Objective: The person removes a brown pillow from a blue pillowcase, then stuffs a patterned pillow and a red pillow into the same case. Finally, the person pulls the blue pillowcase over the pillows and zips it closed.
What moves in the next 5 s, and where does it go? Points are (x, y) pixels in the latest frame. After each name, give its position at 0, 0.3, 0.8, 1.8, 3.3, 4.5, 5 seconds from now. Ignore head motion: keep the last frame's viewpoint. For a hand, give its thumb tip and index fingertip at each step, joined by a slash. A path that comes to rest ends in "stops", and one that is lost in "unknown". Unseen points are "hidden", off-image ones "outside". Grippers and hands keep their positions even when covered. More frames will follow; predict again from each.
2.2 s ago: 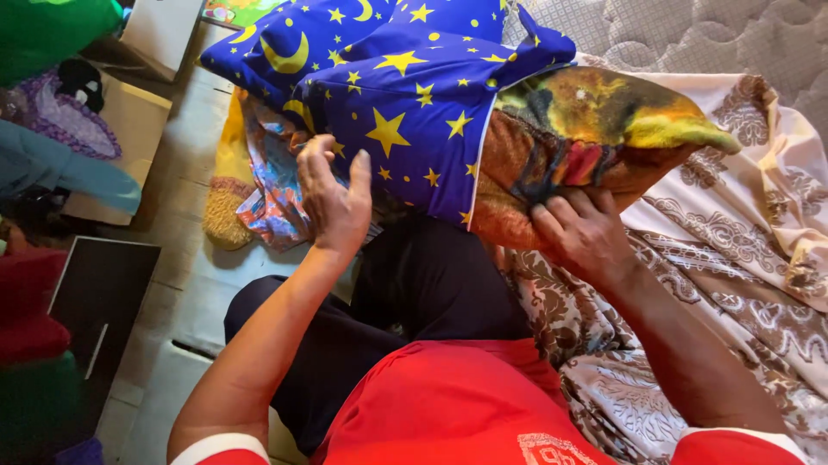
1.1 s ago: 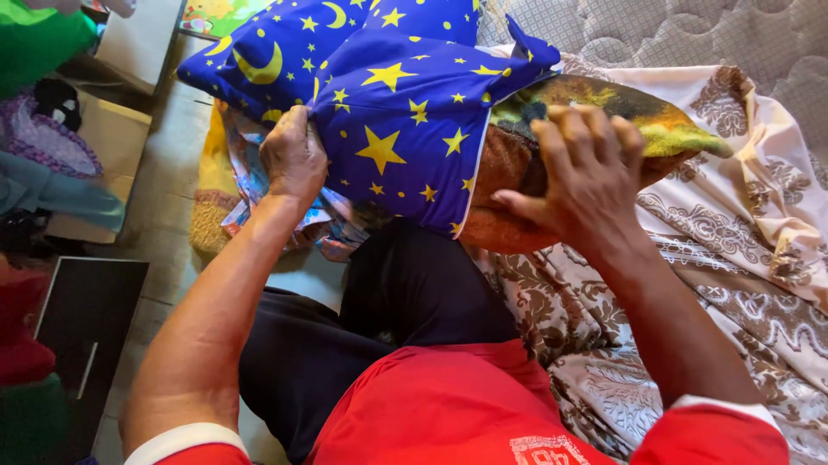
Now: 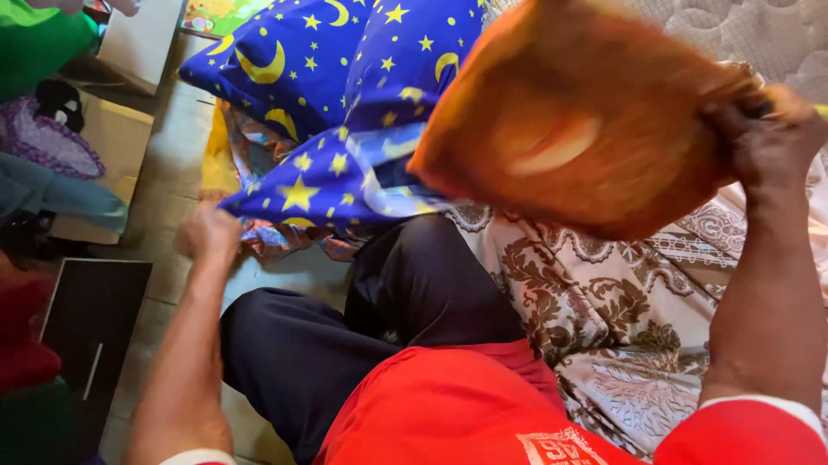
brown patterned pillow: (582, 123) (594, 100) (579, 102) (188, 169) (257, 182) (344, 256) (344, 256)
blue star-and-moon pillowcase: (343, 174) (353, 195) (342, 198) hidden (343, 147) hidden hidden
blue star-and-moon pillowcase: (414, 45) (414, 45) (414, 45) (414, 45) (403, 17) (443, 130) (424, 130)
left hand: (222, 210)/(221, 210) (210, 250)/(209, 254) (177, 236)/(178, 235) (289, 225)/(276, 206) (332, 205)/(325, 202) (345, 215)/(310, 180) (272, 190)/(295, 177)
right hand: (698, 110)/(734, 108) (709, 76)/(727, 75) (696, 88)/(714, 94) (268, 189)/(275, 168) (344, 60)/(348, 41) (653, 150)/(627, 150) (545, 181)/(537, 179)

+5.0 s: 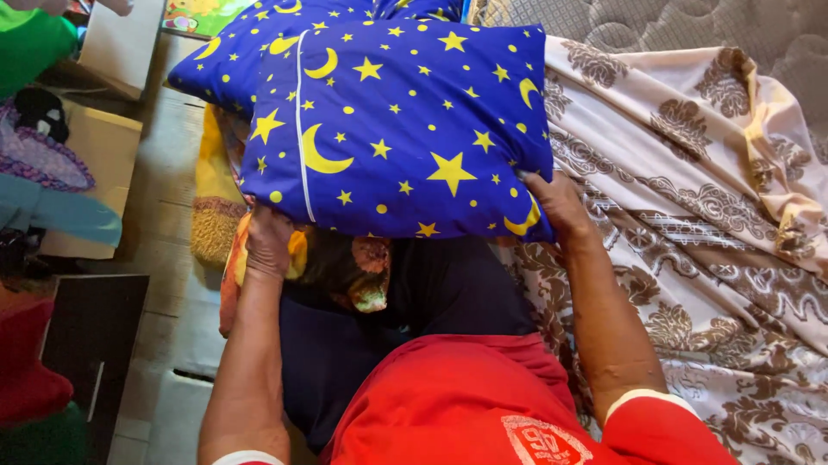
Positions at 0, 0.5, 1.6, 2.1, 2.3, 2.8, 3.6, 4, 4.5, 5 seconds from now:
blue star-and-moon pillowcase: (401, 129) (402, 129) (500, 156) (507, 161) (509, 163) (511, 169) (510, 168) (508, 167) stops
left hand: (260, 192)/(282, 179) (269, 171)/(275, 165) (409, 258)/(417, 253) (420, 274)/(427, 264) (453, 303)/(453, 279) (476, 271)/(479, 277) (480, 283)/(479, 292) (481, 297)/(479, 305) (498, 304)/(491, 292) (490, 279)/(487, 264)
right hand: (521, 174)/(515, 173) (520, 171)/(513, 170) (542, 233)/(557, 210) (483, 281)/(497, 274) (488, 279)/(496, 270) (503, 277)/(504, 270) (512, 283)/(503, 267) (514, 265)/(514, 252) (510, 273)/(511, 260) (502, 284)/(507, 275)

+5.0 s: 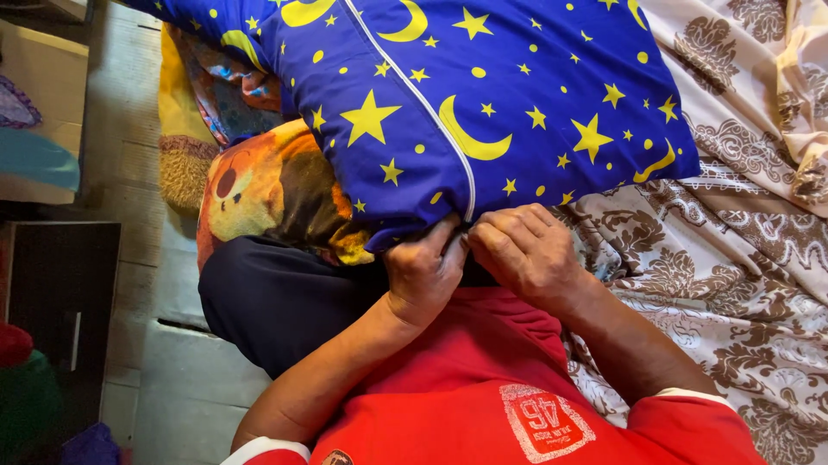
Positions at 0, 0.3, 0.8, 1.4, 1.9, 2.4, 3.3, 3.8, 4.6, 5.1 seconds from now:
blue star-and-moon pillowcase: (479, 97) (482, 94) (481, 98) (468, 106) (461, 105) (465, 106) (460, 94) (468, 94) (465, 103) (476, 84)
red floral pillow: hidden hidden hidden (418, 137) (409, 151) (402, 141) (365, 138) (354, 157) (330, 134) (390, 152)
left hand: (464, 232)/(459, 217) (461, 229)/(461, 217) (472, 246)/(465, 246) (459, 251)/(457, 255) (446, 262)/(449, 262) (446, 271)/(444, 266) (388, 207)/(378, 184) (336, 235)/(318, 238) (349, 230)/(339, 224) (297, 170)/(264, 144)
right hand: (474, 236)/(477, 226) (479, 234)/(482, 224) (474, 199)/(485, 189) (354, 19)/(369, 12) (334, 7)/(338, 5) (343, 26)/(347, 1) (403, 184)/(386, 111) (419, 164)/(394, 110) (359, 186)/(344, 154) (424, 228)/(434, 183)

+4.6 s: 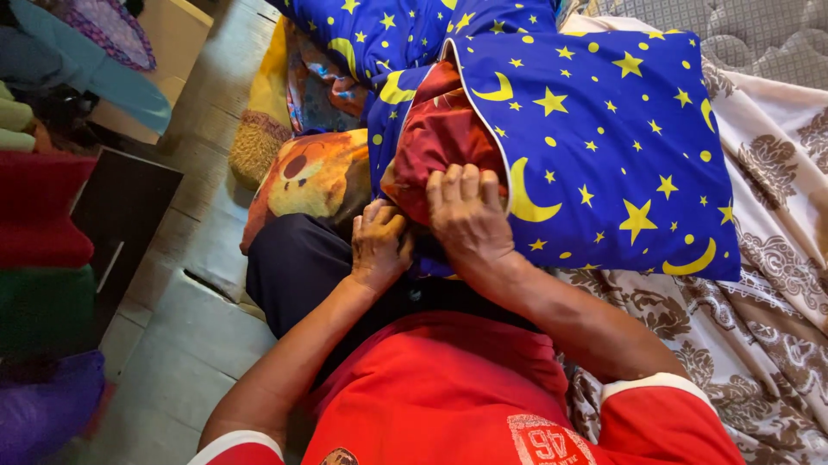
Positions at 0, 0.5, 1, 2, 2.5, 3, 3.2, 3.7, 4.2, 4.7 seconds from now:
blue star-and-moon pillowcase: (569, 152) (595, 140) (587, 157) (644, 128) (594, 164) (607, 157) (619, 146) (624, 139) (572, 156) (544, 167)
red floral pillow: (440, 142) (500, 176) (487, 186) (503, 171) (408, 168) (431, 157) (433, 151) (441, 151) (393, 168) (385, 166)
left hand: (412, 233)/(406, 224) (388, 164)/(368, 132) (384, 129)/(376, 128) (466, 182)/(457, 173) (416, 250)/(414, 223) (432, 239)/(442, 219) (446, 227)/(459, 201) (412, 184)/(424, 164) (409, 231)/(404, 214) (401, 236)/(398, 215)
right hand: (448, 196)/(445, 164) (506, 253)/(534, 217) (493, 281)/(513, 238) (545, 242)/(612, 230) (433, 254)/(428, 209) (472, 268)/(497, 225) (485, 262)/(501, 214) (599, 213)/(600, 178) (538, 140)/(558, 105) (472, 73)/(509, 70)

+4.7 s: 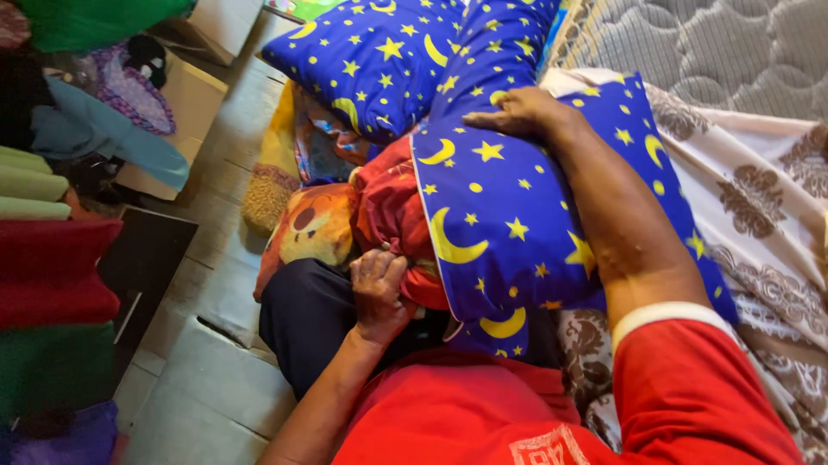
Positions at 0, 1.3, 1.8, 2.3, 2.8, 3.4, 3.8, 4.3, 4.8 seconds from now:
blue star-and-moon pillowcase: (543, 207) (649, 169) (642, 176) (631, 169) (612, 165) (601, 165) (599, 162) (661, 116) (637, 103)
red floral pillow: (392, 213) (421, 132) (404, 165) (397, 171) (378, 179) (370, 181) (368, 184) (456, 185) (466, 206)
left hand: (409, 278)/(405, 259) (403, 154)/(424, 117) (403, 178)/(419, 157) (395, 205)/(408, 184) (413, 207)/(393, 196) (404, 207)/(383, 197) (377, 216)/(380, 201) (417, 184)/(427, 165) (414, 252)/(423, 235)
right hand: (470, 122)/(504, 116) (542, 204)/(587, 189) (541, 221)/(574, 199) (531, 220)/(562, 196) (462, 210)/(481, 204) (452, 231)/(473, 210) (414, 250)/(399, 223) (559, 161)/(562, 149) (594, 139)/(615, 141)

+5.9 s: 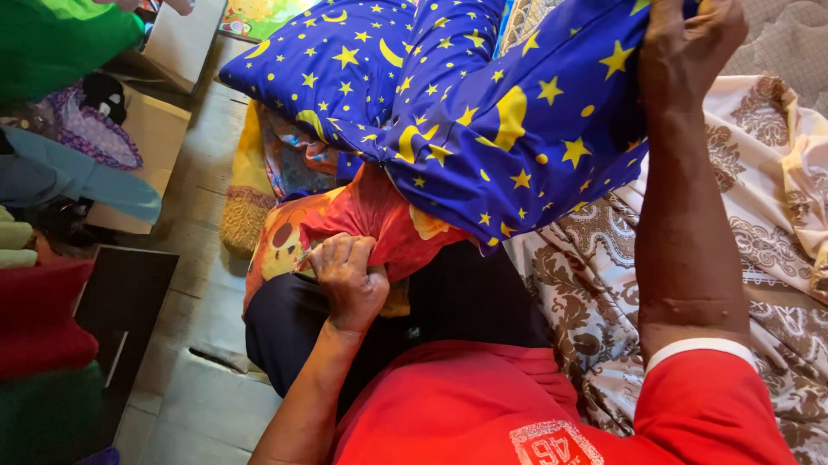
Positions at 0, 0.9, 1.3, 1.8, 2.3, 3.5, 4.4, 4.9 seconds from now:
blue star-and-moon pillowcase: (530, 129) (553, 125) (561, 124) (544, 126) (492, 119) (479, 121) (468, 151) (459, 156)
red floral pillow: (388, 226) (434, 204) (394, 197) (374, 190) (342, 148) (330, 140) (320, 235) (317, 240)
left hand: (368, 258)/(373, 242) (355, 250)/(363, 236) (346, 245)/(339, 223) (332, 238)/(292, 214) (339, 239)/(305, 223) (361, 216)/(354, 199) (316, 211)/(301, 191) (313, 218)/(299, 200)

